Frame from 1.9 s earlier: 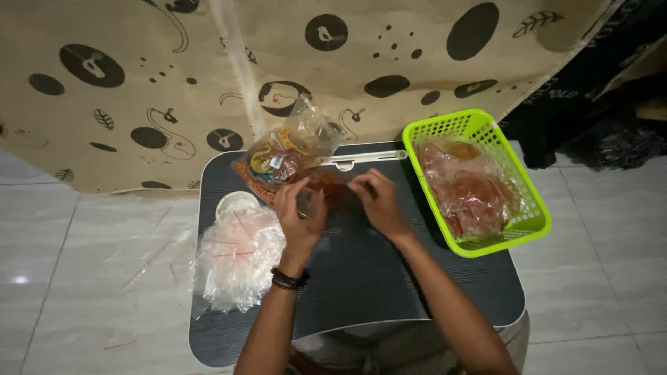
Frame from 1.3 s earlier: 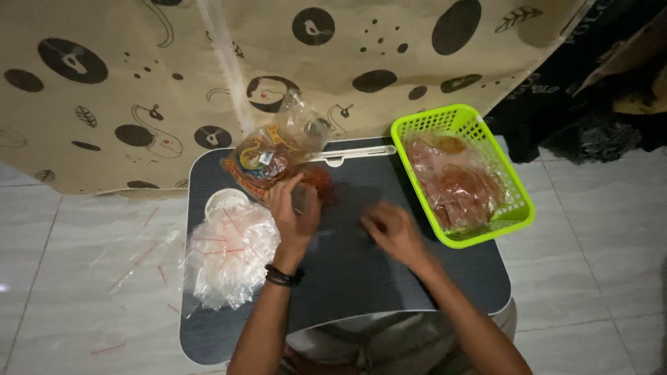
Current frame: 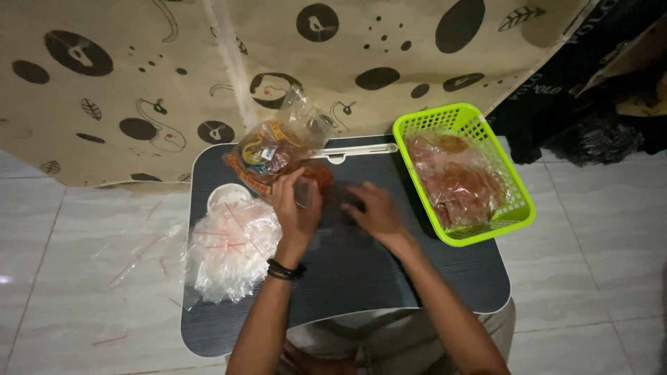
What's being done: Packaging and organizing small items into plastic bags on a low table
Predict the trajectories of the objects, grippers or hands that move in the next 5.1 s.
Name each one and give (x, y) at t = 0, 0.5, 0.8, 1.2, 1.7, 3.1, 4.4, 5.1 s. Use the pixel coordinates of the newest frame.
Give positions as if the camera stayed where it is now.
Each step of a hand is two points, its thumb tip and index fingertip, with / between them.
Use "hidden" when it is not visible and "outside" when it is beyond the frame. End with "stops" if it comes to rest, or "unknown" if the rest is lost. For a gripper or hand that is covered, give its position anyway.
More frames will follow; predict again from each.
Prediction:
right hand: (345, 201)/(348, 191) (364, 218)/(360, 213) (369, 237)/(366, 224) (341, 185)/(349, 182) (372, 212)/(373, 211) (368, 223)/(368, 223) (346, 194)/(345, 190) (345, 195)/(340, 183)

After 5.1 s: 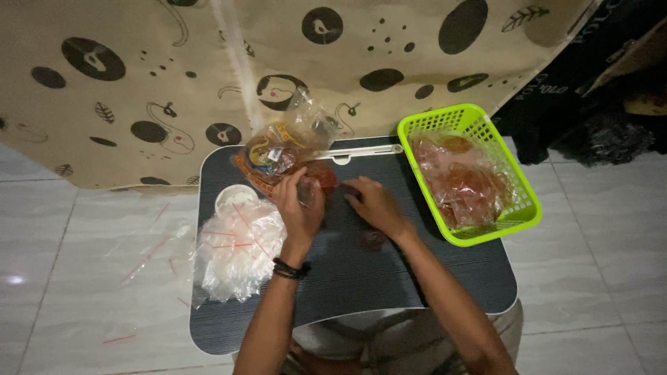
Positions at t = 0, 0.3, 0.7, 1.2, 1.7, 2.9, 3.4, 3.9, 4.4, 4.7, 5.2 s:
right hand: (349, 197)/(345, 185) (341, 190)/(342, 189) (343, 192)/(343, 194) (341, 192)/(341, 185) (342, 186)/(339, 180) (353, 178)/(354, 175) (383, 235)/(383, 235) (392, 220)/(386, 209) (335, 190)/(335, 187) (349, 187)/(348, 186) (383, 249)/(382, 239)

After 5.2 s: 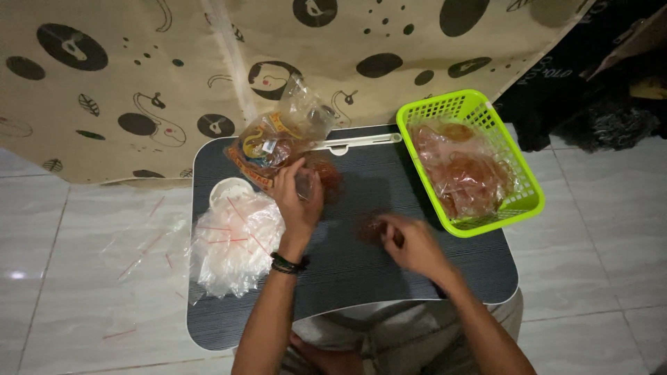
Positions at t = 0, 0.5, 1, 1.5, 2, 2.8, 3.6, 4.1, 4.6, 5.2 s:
small clear plastic bag: (303, 184) (302, 183) (305, 184) (308, 183) (309, 184) (313, 184) (323, 188) (345, 195) (347, 199) (355, 200)
left hand: (314, 173)/(304, 158) (314, 173)/(303, 158) (316, 174)/(305, 159) (317, 174)/(307, 159) (319, 174)/(310, 158) (324, 178)/(314, 161) (336, 182)/(326, 162) (349, 200)/(349, 173) (350, 203)/(355, 173) (357, 201)/(359, 187)
right hand: (382, 240)/(381, 230) (339, 186)/(335, 182) (344, 185)/(343, 186) (327, 320)/(336, 322) outside (355, 193)/(355, 185) (371, 200)/(369, 199) (356, 202)/(350, 201) (370, 214)/(341, 197) (366, 212)/(349, 209)

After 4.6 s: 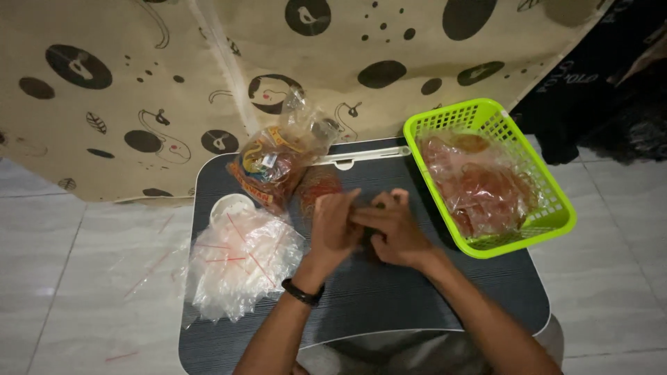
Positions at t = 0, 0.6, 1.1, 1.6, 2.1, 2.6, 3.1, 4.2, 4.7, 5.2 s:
small clear plastic bag: (352, 217) (362, 217) (361, 217) (355, 213) (356, 219) (355, 220) (359, 219) (362, 211) (340, 213) (330, 210)
left hand: (355, 221)/(359, 188) (364, 219)/(366, 204) (365, 221)/(362, 204) (362, 213)/(357, 190) (360, 214)/(361, 196) (361, 215)/(355, 185) (368, 217)/(366, 202) (369, 217)/(364, 200) (348, 203)/(343, 196) (338, 201)/(335, 192)
right hand: (377, 233)/(345, 215) (373, 231)/(355, 227) (372, 227)/(360, 223) (366, 224)/(362, 211) (360, 242)/(356, 222) (365, 234)/(356, 211) (357, 237)/(351, 223) (357, 240)/(352, 226) (365, 215)/(362, 203) (363, 230)/(365, 233)

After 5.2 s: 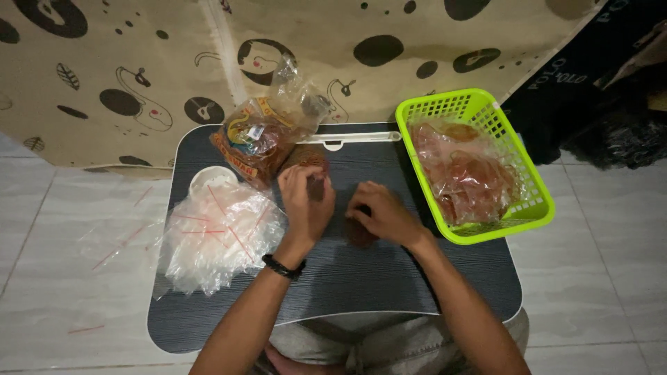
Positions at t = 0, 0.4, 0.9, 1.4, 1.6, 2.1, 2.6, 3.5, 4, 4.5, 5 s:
small clear plastic bag: (316, 189) (316, 188) (331, 192) (343, 199) (341, 199) (315, 187) (313, 187) (322, 190) (338, 197) (344, 201) (314, 186)
left hand: (324, 180)/(322, 170) (325, 179)/(322, 169) (341, 186)/(332, 168) (347, 199)/(347, 187) (352, 197)/(346, 190) (323, 181)/(321, 173) (322, 180)/(319, 171) (330, 184)/(327, 173) (349, 197)/(345, 181) (345, 203)/(350, 186) (326, 179)/(316, 168)
right hand: (348, 212)/(350, 215) (348, 219)/(350, 221) (362, 189)/(357, 181) (343, 202)/(341, 200) (333, 226)/(336, 216) (350, 208)/(352, 194) (358, 214)/(359, 206) (364, 186)/(365, 183) (364, 195)/(361, 191) (339, 217)/(334, 209) (342, 226)/(345, 209)

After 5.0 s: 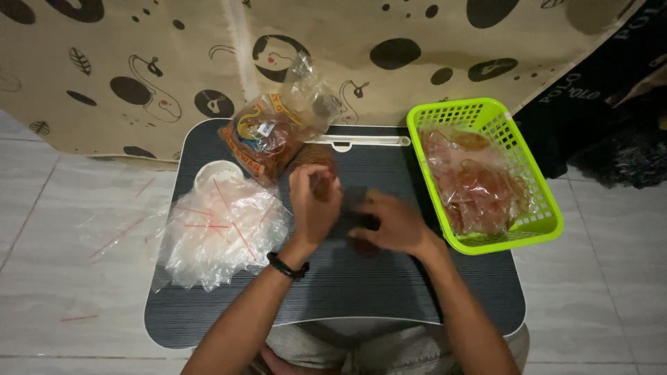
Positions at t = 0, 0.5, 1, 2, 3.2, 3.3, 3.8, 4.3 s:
small clear plastic bag: (323, 187) (325, 189) (343, 198) (351, 204) (356, 203) (352, 204) (335, 193) (333, 189)
left hand: (335, 181)/(327, 169) (337, 183)/(330, 172) (357, 195)/(352, 181) (359, 205)/(359, 179) (363, 204)/(362, 190) (358, 202)/(357, 191) (350, 190)/(338, 170) (348, 187)/(336, 170)
right hand: (350, 230)/(353, 213) (360, 204)/(362, 204) (368, 207)/(369, 202) (352, 236)/(342, 207) (368, 229)/(361, 206) (376, 220)/(368, 205) (353, 238)/(355, 222) (376, 191)/(379, 191)

